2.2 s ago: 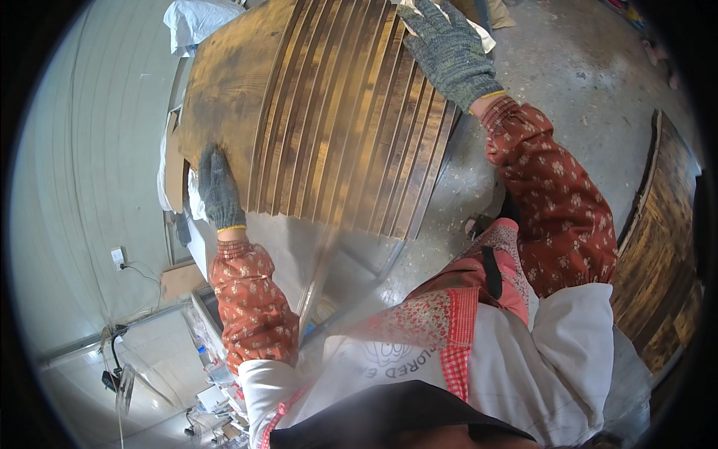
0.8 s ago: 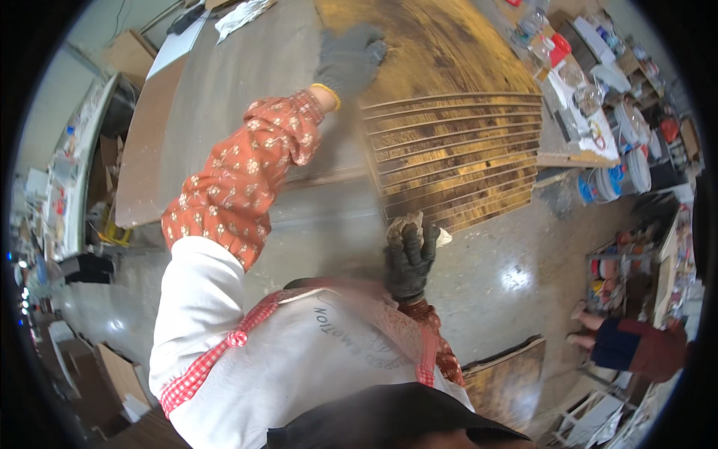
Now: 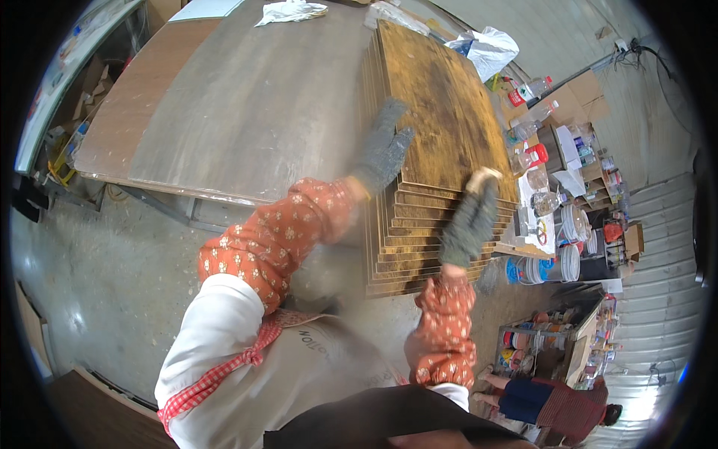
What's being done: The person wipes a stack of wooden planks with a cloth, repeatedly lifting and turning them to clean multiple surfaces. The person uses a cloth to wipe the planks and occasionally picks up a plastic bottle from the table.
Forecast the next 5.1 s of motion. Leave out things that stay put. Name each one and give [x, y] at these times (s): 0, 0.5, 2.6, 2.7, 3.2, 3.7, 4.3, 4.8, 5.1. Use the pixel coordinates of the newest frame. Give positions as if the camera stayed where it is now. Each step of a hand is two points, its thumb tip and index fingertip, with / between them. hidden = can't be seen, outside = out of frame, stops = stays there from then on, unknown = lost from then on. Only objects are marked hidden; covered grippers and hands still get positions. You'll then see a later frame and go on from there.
cream wiping cloth: [482, 181] [470, 184] [403, 211] [418, 208] [456, 210] [510, 194] [530, 200] [524, 219] [517, 230]
left hand: [407, 131]/[399, 106] [401, 134]/[394, 107] [420, 202]/[405, 186] [438, 184]/[424, 169] [464, 214]/[472, 195] [508, 211]/[502, 183] [515, 210]/[530, 190] [530, 229]/[525, 210] [532, 234]/[521, 230]
right hand: [470, 196]/[481, 176] [439, 188]/[451, 159] [510, 192]/[516, 167] [500, 176]/[504, 153] [488, 172]/[488, 156] [526, 212]/[533, 180] [529, 223]/[536, 204] [524, 223]/[529, 212] [520, 217]/[523, 205]

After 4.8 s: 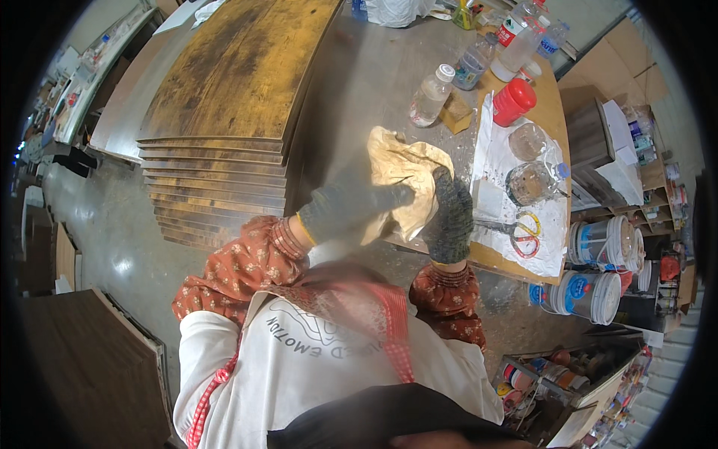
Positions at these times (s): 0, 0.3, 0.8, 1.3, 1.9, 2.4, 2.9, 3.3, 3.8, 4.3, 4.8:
cream wiping cloth: [404, 180] [401, 203] [411, 182] [409, 192] [385, 182] [361, 211] [341, 224] [340, 219] [367, 217] [366, 217] [369, 168]
small clear bottle with white cap: [431, 97] [431, 97] [431, 97] [431, 97] [431, 97] [431, 97] [427, 80] [418, 116] [406, 192] [425, 191] [416, 107]
left hand: [399, 196]/[400, 162] [397, 206]/[395, 199] [379, 195]/[386, 170] [369, 190]/[373, 173] [377, 193]/[363, 168] [360, 192]/[358, 174] [343, 202]/[348, 185] [340, 190]/[338, 184] [345, 183]/[357, 171] [348, 187]/[353, 178] [350, 151]/[353, 135]
right hand: [428, 193]/[429, 170] [441, 186]/[444, 164] [434, 194]/[430, 175] [414, 207]/[424, 174] [408, 198]/[429, 164] [424, 146]/[425, 131] [401, 94]/[444, 70] [389, 124]/[410, 90] [389, 195]/[379, 169] [388, 196]/[378, 172] [389, 123]/[404, 86]

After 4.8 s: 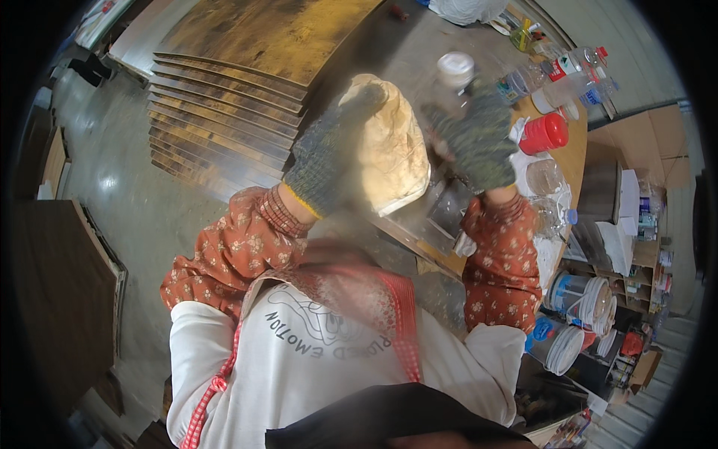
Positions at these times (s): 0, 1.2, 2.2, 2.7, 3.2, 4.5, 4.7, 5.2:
cream wiping cloth: [388, 146] [198, 165] [199, 87] [221, 92] [171, 43] [168, 61] [168, 67] [128, 58]
small clear bottle with white cap: [458, 101] [460, 69] stops
yellow sponge: hidden [515, 152] hidden hidden hidden hidden hidden [514, 169]
brown wood-grain plank: [267, 27] [267, 27] [267, 27] [267, 27] [267, 27] [215, 7] [209, 10] [190, 18]
left hand: [375, 122]/[382, 107] [167, 158]/[165, 127] [226, 92]/[216, 64] [231, 92]/[229, 65] [180, 41]/[172, 35] [176, 78]/[161, 54] [171, 80]/[159, 59] [135, 69]/[131, 51]
right hand: [423, 108]/[450, 77] [522, 158]/[535, 138] [300, 32]/[312, 5] [311, 31]/[319, 6] [343, 22]/outside [220, 36]/[230, 8] [218, 36]/[220, 15] [222, 101]/[186, 70]

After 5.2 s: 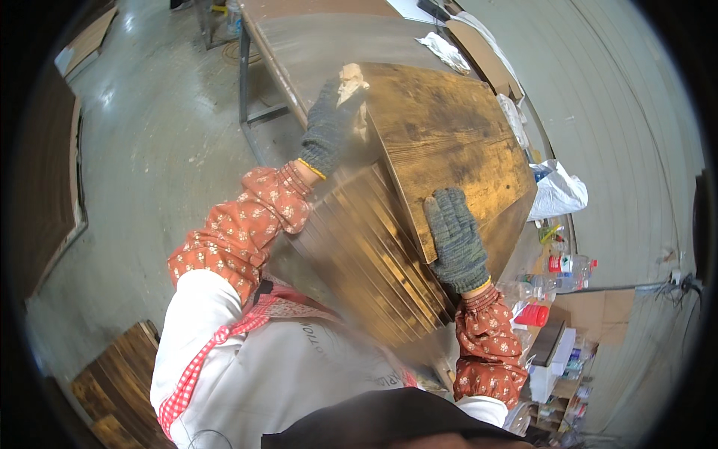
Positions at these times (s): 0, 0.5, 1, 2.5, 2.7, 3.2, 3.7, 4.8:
cream wiping cloth: [352, 88] [406, 153] [415, 146] [405, 116] [411, 127] [434, 66] [435, 64] [412, 72]
brown wood-grain plank: [447, 146] [461, 135] [464, 135] [460, 164] [461, 167] [471, 184] [474, 187] [469, 178]
left hand: [351, 111]/[362, 86] [404, 130]/[409, 121] [417, 136]/[422, 115] [410, 106]/[418, 103] [420, 133]/[426, 112] [439, 82]/[440, 53] [440, 84]/[444, 70] [423, 80]/[414, 67]
right hand: [429, 246]/[428, 202] [414, 238]/[430, 178] [423, 236]/[436, 183] [464, 105]/[453, 88] [468, 110]/[456, 93] [468, 113]/[465, 98] [467, 116]/[469, 103] [466, 109]/[455, 88]

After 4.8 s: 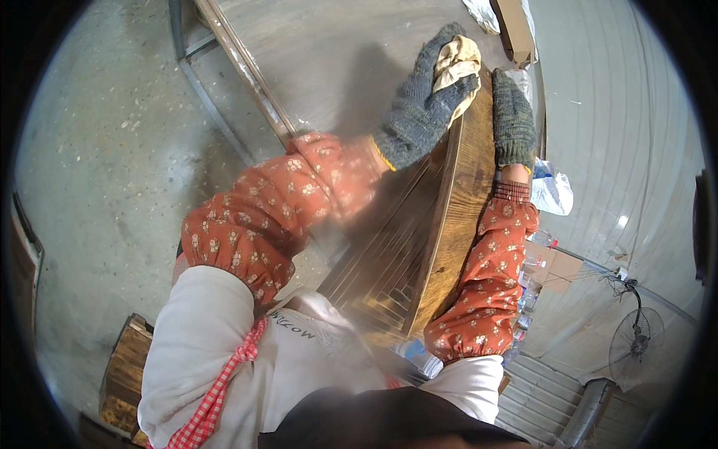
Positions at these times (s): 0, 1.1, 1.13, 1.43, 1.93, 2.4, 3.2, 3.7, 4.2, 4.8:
cream wiping cloth: [457, 70] [449, 142] [446, 175] [439, 216] [440, 233] [426, 308] [451, 81] [447, 137] [442, 119] [454, 81]
brown wood-grain plank: [469, 185] [471, 195] [471, 197] [471, 176] [469, 169] [470, 177] [462, 176] [468, 182] stops
left hand: [472, 97]/[461, 56] [462, 160]/[466, 136] [461, 174]/[467, 148] [453, 215]/[472, 176] [438, 244]/[457, 209] [438, 288]/[471, 281] [418, 77]/[457, 59] [449, 156]/[459, 131] [440, 147]/[454, 120] [456, 104]/[471, 81]
right hand: [496, 101]/[493, 70] [496, 93]/[491, 66] [495, 94]/[491, 66] [497, 93]/[491, 63] [502, 80]/[496, 71] [505, 77]/[501, 68] [493, 87]/[487, 57] [497, 94]/[491, 64] [492, 97]/[489, 66] [496, 98]/[493, 70]

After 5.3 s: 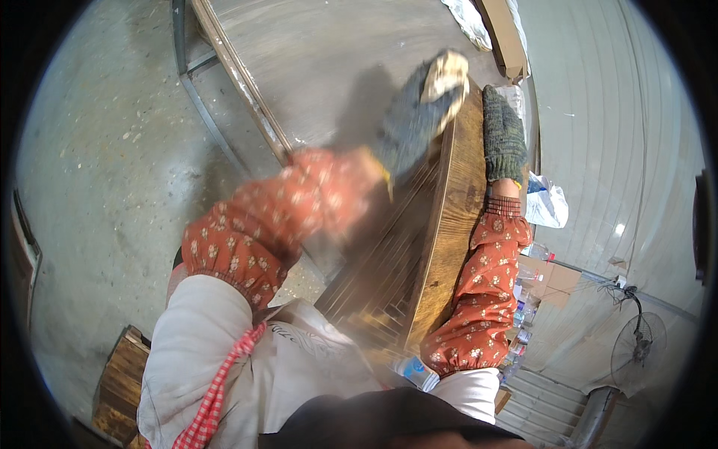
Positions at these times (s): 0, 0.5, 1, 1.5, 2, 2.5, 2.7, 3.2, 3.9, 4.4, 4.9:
cream wiping cloth: [447, 81] [432, 74] [468, 60] [429, 257] [430, 5] [378, 280] [427, 142] [409, 308] [433, 45] [374, 96] [364, 108]
brown wood-grain plank: [460, 196] [458, 192] [450, 199] [449, 193] [431, 198] [436, 194] [444, 189] [455, 180] [451, 220] [438, 243] [441, 211]
left hand: [453, 107]/[460, 80] [453, 114]/[469, 86] [468, 70]/[477, 39] [441, 227]/[481, 222] [430, 26]/[425, 2] [395, 209]/[407, 180] [426, 162]/[437, 131] [405, 303]/[453, 274] [447, 69]/[444, 38] [406, 108]/[407, 67] [396, 120]/[401, 72]
right hand: [489, 115]/[485, 86] [487, 114]/[483, 85] [476, 97]/[477, 83] [466, 91]/[467, 74] [465, 90]/[464, 65] [470, 92]/[469, 67] [470, 89]/[470, 72] [474, 88]/[476, 78] [443, 273]/[462, 255] [452, 291]/[468, 289] [463, 287]/[470, 281]

